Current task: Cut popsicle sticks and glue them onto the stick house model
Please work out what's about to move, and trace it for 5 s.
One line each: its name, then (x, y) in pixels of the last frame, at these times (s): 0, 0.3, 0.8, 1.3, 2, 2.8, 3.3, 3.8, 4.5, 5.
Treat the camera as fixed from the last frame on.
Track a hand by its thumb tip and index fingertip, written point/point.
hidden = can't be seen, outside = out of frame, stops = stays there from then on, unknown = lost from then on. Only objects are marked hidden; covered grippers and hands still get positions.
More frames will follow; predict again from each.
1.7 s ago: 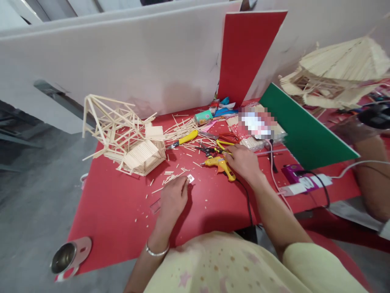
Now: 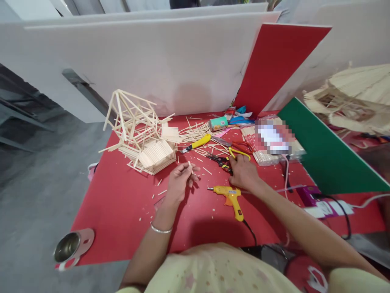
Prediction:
short wooden stick: (190, 165) (189, 160) (179, 153) (176, 153) (169, 154) (170, 146) (170, 146) (170, 146) (169, 146) (196, 167)
left hand: (195, 166)/(194, 166) (193, 161)/(193, 161) (184, 157)/(182, 154) (180, 156)/(180, 156) (168, 162)/(171, 163) (168, 149)/(170, 152) (169, 148)/(170, 150) (172, 146)/(173, 148) (170, 146)/(171, 149) (195, 161)/(195, 163)
right hand: (232, 174)/(231, 158) (233, 169)/(231, 160) (232, 172)/(231, 159) (190, 162)/(188, 159) (175, 162)/(172, 163) (176, 151)/(174, 152) (176, 151)/(174, 152) (176, 150)/(174, 151) (176, 150)/(174, 151) (208, 172)/(205, 173)

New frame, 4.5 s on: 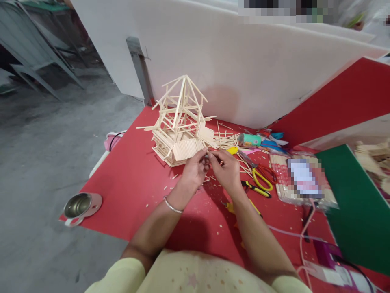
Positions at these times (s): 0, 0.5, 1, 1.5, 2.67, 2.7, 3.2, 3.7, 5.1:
yellow-handled scissors: (255, 173) (255, 173) (261, 172) (249, 193) (248, 188) (248, 188) (245, 187) (241, 187) (257, 171)
short wooden stick: (205, 148) (227, 180) (233, 176) hidden (235, 170) (235, 170) (233, 169) hidden (238, 170)
left hand: (208, 149)/(205, 151) (230, 174)/(226, 175) (238, 179)/(231, 173) (238, 175)/(241, 175) (239, 170)/(234, 168) (238, 170)/(234, 168) (236, 169)/(234, 168) (233, 170)/(236, 171) (242, 167)/(235, 166)
right hand: (211, 155)/(207, 154) (235, 189)/(229, 188) (261, 175)/(269, 171) (248, 192)/(255, 187) (249, 186)/(252, 184) (249, 186)/(252, 183) (249, 185)/(254, 182) (245, 186)/(250, 183) (263, 173)/(268, 173)

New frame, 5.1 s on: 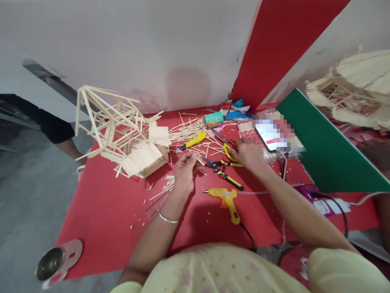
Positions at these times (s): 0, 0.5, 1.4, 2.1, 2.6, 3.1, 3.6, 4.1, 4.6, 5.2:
yellow hot glue gun: (227, 197) (227, 197) (227, 197) (227, 197) (227, 197) (227, 197) (227, 197) (227, 197) (223, 196) (224, 178)
short wooden stick: (197, 158) (186, 169) (161, 150) (160, 153) (159, 154) (160, 154) (188, 173) (181, 172) (166, 169) (164, 168)
left hand: (198, 154)/(196, 155) (181, 165)/(181, 169) (160, 148)/(158, 149) (159, 146)/(157, 149) (159, 147)/(156, 150) (159, 147)/(156, 149) (187, 172)/(185, 173) (187, 176)/(184, 174) (172, 175)/(171, 176) (167, 173)/(169, 174)
right hand: (230, 148)/(236, 145) (194, 175)/(191, 170) (163, 155)/(164, 154) (166, 160)/(162, 154) (164, 157)/(162, 154) (163, 155)/(162, 154) (192, 178)/(189, 177) (230, 201)/(241, 201) (230, 204)/(233, 206) (217, 191)/(225, 191)

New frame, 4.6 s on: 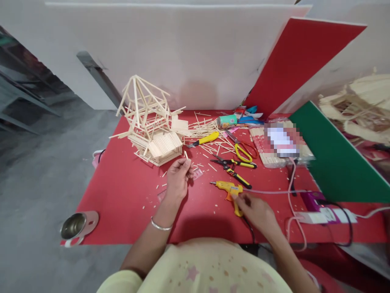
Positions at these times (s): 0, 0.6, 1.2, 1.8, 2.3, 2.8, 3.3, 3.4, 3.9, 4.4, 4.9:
yellow hot glue gun: (232, 191) (243, 166) (202, 123) (199, 123) (200, 123) (203, 127) (205, 132) (205, 132) (239, 180) (223, 196) (219, 194)
short wooden stick: (186, 155) (185, 154) (182, 148) (182, 148) (182, 148) (183, 149) (184, 151) (184, 151) (188, 152) (192, 153) (188, 149)
left hand: (191, 160)/(189, 163) (188, 158)/(187, 160) (184, 152)/(185, 155) (184, 152)/(186, 155) (184, 152)/(186, 155) (185, 153)/(187, 156) (187, 155)/(188, 157) (187, 155)/(188, 157) (192, 156)/(190, 159) (196, 157)/(194, 160) (193, 156)/(193, 155)
right hand: (239, 199)/(241, 202) (232, 178)/(239, 180) (201, 132)/(210, 126) (200, 132)/(207, 123) (201, 132)/(207, 126) (204, 136)/(210, 128) (208, 141)/(213, 130) (208, 141)/(213, 132) (240, 192)/(244, 189) (231, 204)/(232, 195) (190, 151)/(189, 152)

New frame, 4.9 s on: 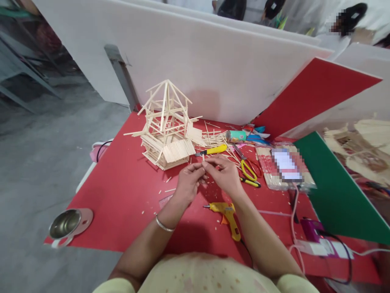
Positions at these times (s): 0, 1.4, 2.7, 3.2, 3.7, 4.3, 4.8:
short wooden stick: (203, 160) (196, 148) stops
left hand: (208, 168)/(206, 166) (192, 151)/(194, 153) (195, 148)/(194, 148) (194, 147)/(193, 147) (192, 146)/(192, 146) (194, 154)/(193, 153) (195, 155)/(195, 153)
right hand: (205, 162)/(203, 163) (202, 154)/(199, 154) (199, 153)/(196, 152) (200, 153)/(197, 150) (200, 153)/(196, 147) (201, 153)/(194, 144) (201, 154)/(193, 144)

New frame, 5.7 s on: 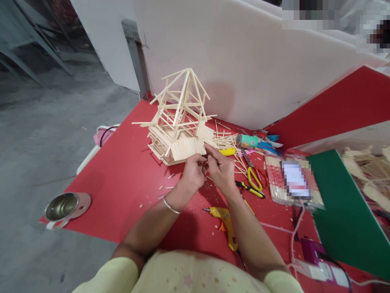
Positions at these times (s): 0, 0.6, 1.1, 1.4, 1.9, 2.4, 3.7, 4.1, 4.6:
short wooden stick: hidden hidden hidden hidden (204, 176) (203, 179) (169, 154) (175, 166) (201, 171)
left hand: (205, 160)/(204, 157) (211, 173)/(208, 167) unknown
right hand: (211, 157)/(204, 143) (225, 171)/(220, 162) (236, 197)/(233, 195) (223, 190)/(221, 191) (213, 177)/(210, 177) (209, 178)/(206, 177) (175, 168)/(173, 163) (180, 175)/(178, 175) (206, 177)/(201, 176)

